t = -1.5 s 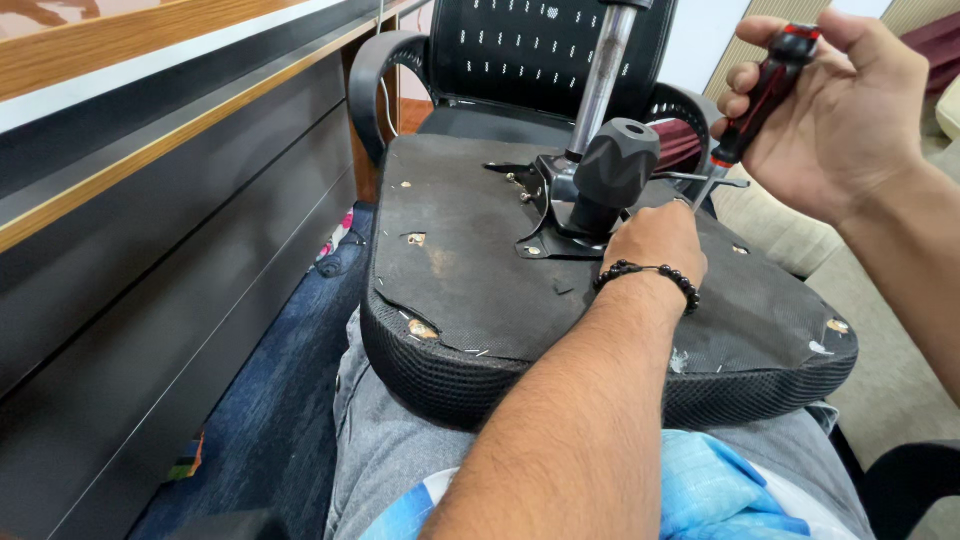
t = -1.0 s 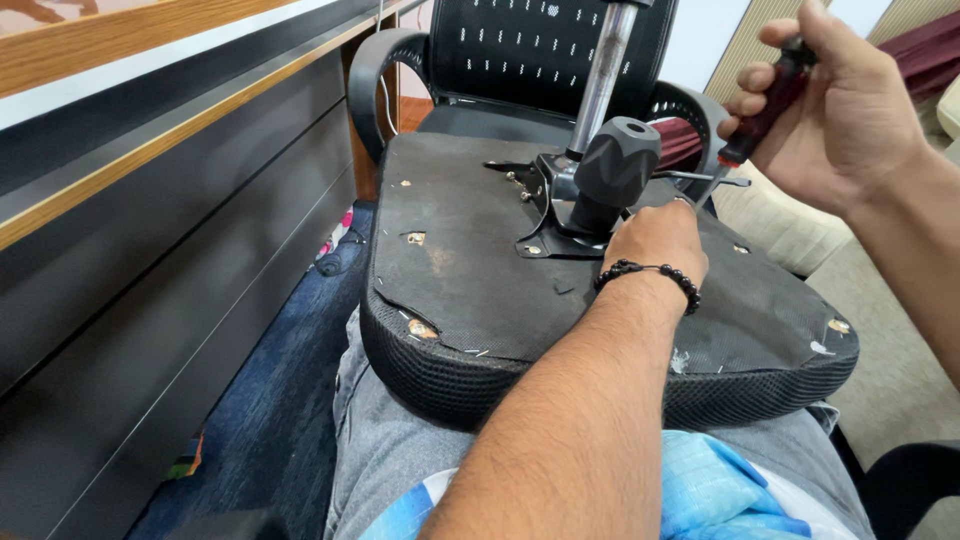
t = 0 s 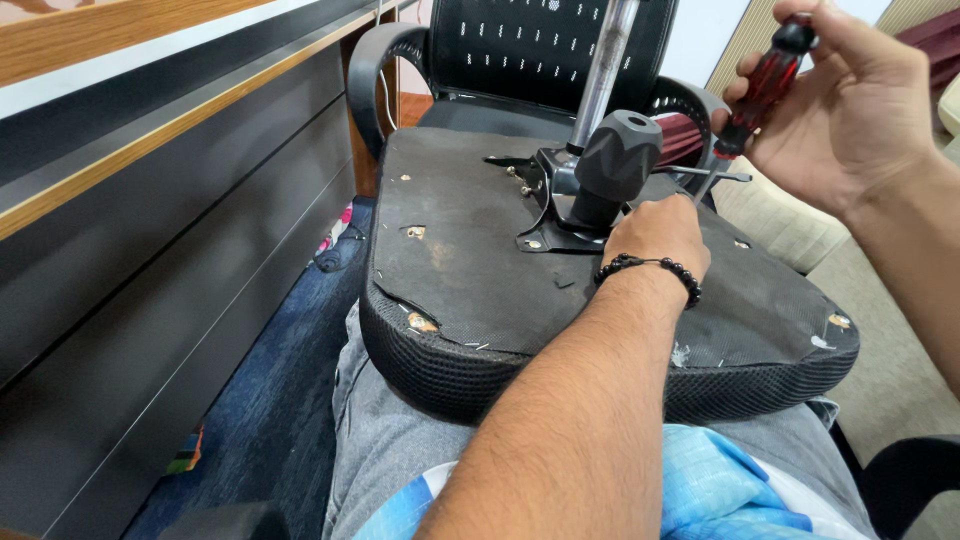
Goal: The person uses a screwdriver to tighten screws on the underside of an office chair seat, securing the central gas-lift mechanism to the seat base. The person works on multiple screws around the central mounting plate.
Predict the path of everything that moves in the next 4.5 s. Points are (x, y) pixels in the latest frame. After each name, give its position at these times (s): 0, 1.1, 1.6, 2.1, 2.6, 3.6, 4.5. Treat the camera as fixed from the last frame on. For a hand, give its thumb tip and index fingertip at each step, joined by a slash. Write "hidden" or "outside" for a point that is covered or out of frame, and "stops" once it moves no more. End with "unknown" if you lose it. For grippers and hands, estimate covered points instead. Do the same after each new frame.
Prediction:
right hand: (809, 16)/(782, 25) (765, 46)/(788, 11) (731, 90)/(769, 13) (765, 81)/(771, 11) (733, 85)/(782, 16) (791, 71)/(805, 10) (762, 61)/(826, 25)

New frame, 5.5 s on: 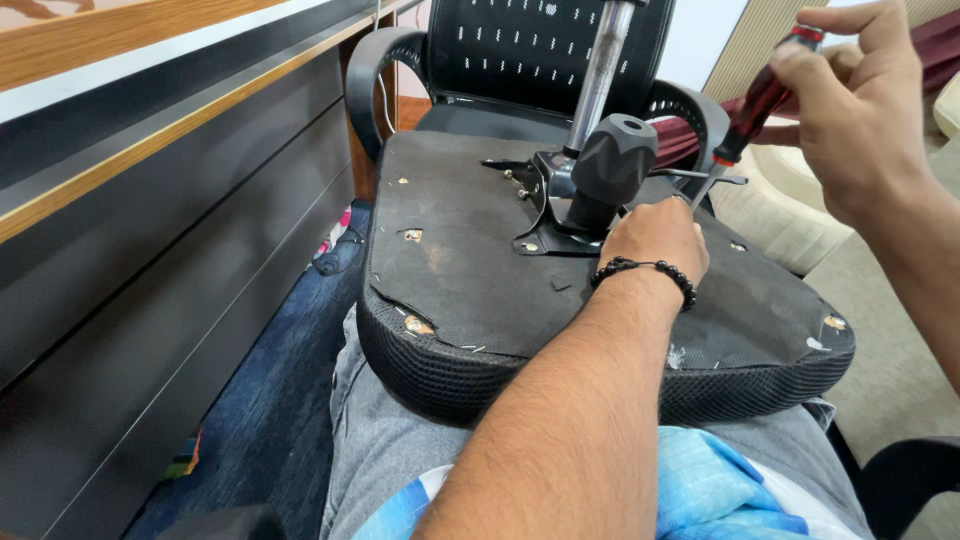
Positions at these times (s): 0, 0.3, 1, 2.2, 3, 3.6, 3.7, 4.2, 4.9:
right hand: (789, 61)/(815, 29) (748, 73)/(778, 17) (746, 80)/(801, 18) (771, 71)/(791, 20) (736, 80)/(792, 24) (775, 77)/(798, 25) (770, 77)/(797, 25) (778, 76)/(802, 18) (771, 79)/(790, 20)

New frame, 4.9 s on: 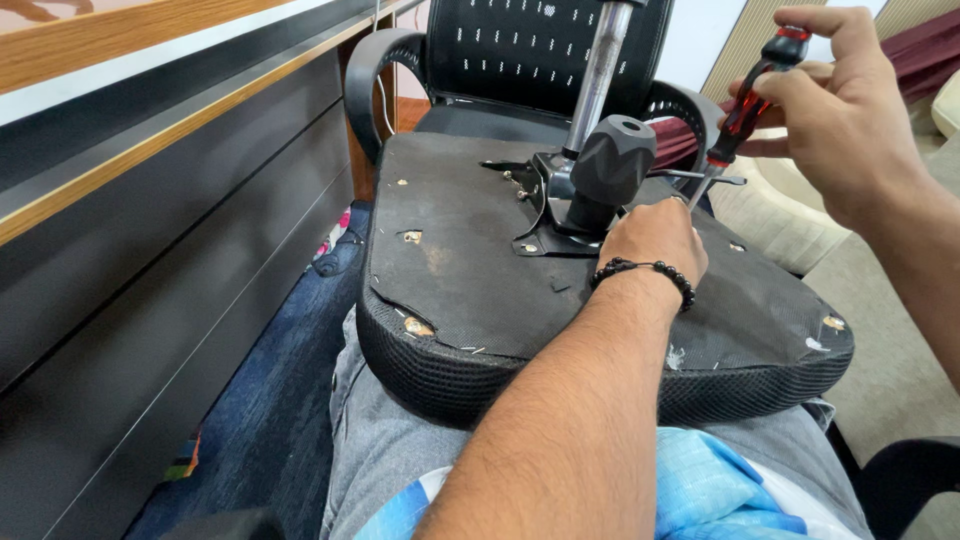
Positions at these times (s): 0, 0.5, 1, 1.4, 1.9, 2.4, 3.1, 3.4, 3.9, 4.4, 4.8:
right hand: (770, 81)/(788, 21) (767, 80)/(801, 25) (748, 80)/(798, 22) (785, 83)/(798, 23) (755, 76)/(801, 25) (758, 88)/(817, 38) (783, 69)/(818, 36) (775, 68)/(817, 38) (753, 84)/(823, 38) (745, 77)/(808, 27) (762, 71)/(798, 28)

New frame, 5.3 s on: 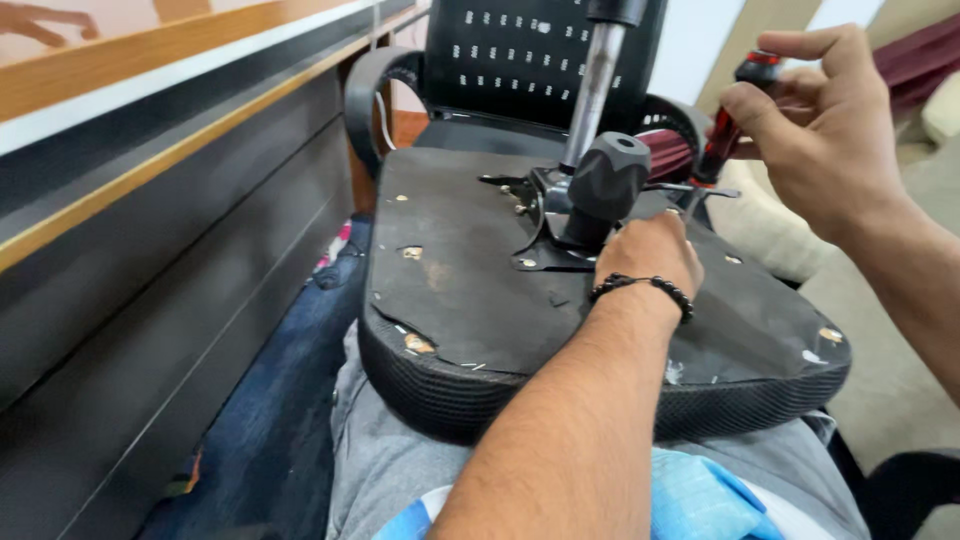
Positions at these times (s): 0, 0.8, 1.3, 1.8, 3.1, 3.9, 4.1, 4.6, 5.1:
red and black screwdriver: (718, 145) (723, 144) (744, 146) (744, 149) (746, 153) (737, 147) (734, 147) (733, 151) (722, 147)
left hand: (680, 240)/(672, 233) (681, 235)/(672, 236) (690, 237)/(676, 233) (698, 230)/(679, 234) (688, 238)/(676, 237) (687, 245)/(677, 239) (686, 238)/(674, 239) (684, 247)/(684, 240) (680, 254)/(670, 240)
right hand: (739, 99)/(777, 49) (767, 101)/(786, 50) (774, 96)/(810, 58) (770, 93)/(808, 62) (761, 105)/(837, 65) (739, 144)/(731, 139) (716, 156)/(718, 152) (703, 190)/(687, 197) (705, 194)/(680, 200)

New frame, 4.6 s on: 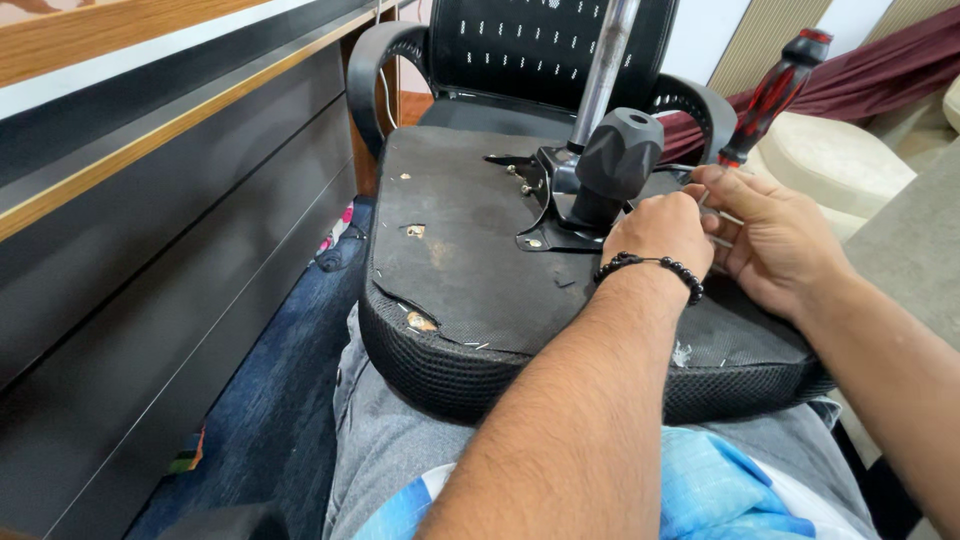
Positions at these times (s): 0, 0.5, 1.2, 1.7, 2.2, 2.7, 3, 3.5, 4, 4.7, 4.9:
left hand: (696, 230)/(696, 223) (692, 237)/(682, 223) (695, 246)/(681, 230) (688, 235)/(676, 226) (694, 232)/(681, 225) (683, 227)/(677, 228) (680, 223)/(681, 228) (694, 237)/(680, 224) (682, 221)/(682, 228) (694, 234)/(683, 218) (691, 231)/(685, 215)
right hand: (718, 170)/(700, 178) (720, 174)/(693, 181) (712, 184)/(685, 191) (714, 187)/(691, 190) (705, 187)/(693, 195) (702, 188)/(708, 206) (713, 188)/(694, 193) (708, 187)/(697, 201) (717, 186)/(693, 188) (702, 190)/(703, 200) (715, 189)/(712, 199)

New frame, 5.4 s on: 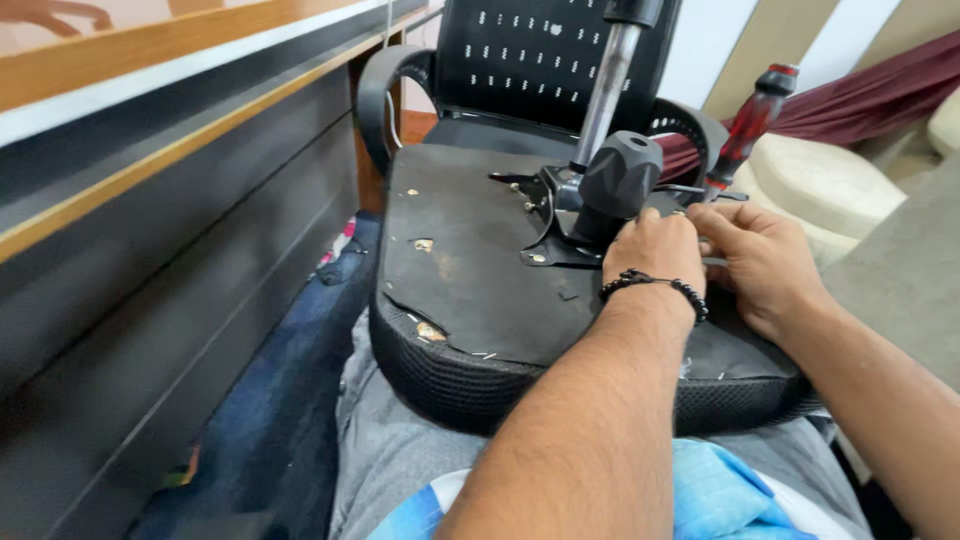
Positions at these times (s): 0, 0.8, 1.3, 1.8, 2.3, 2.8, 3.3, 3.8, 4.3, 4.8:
left hand: (694, 247)/(679, 235) (674, 230)/(672, 235) (695, 257)/(676, 240) (678, 242)/(675, 238) (674, 248)/(672, 240) (677, 246)/(678, 244) (677, 244)/(678, 235) (672, 237)/(677, 234) (675, 241)/(677, 233) (674, 248)/(675, 237)
right hand: (698, 209)/(695, 222) (692, 207)/(696, 219) (701, 213)/(700, 220) (698, 211)/(683, 213) (691, 210)/(694, 223) (768, 135)/(783, 99) (768, 125)/(765, 73) (741, 98)/(752, 82) (739, 107)/(733, 96) (755, 78)/(765, 98)

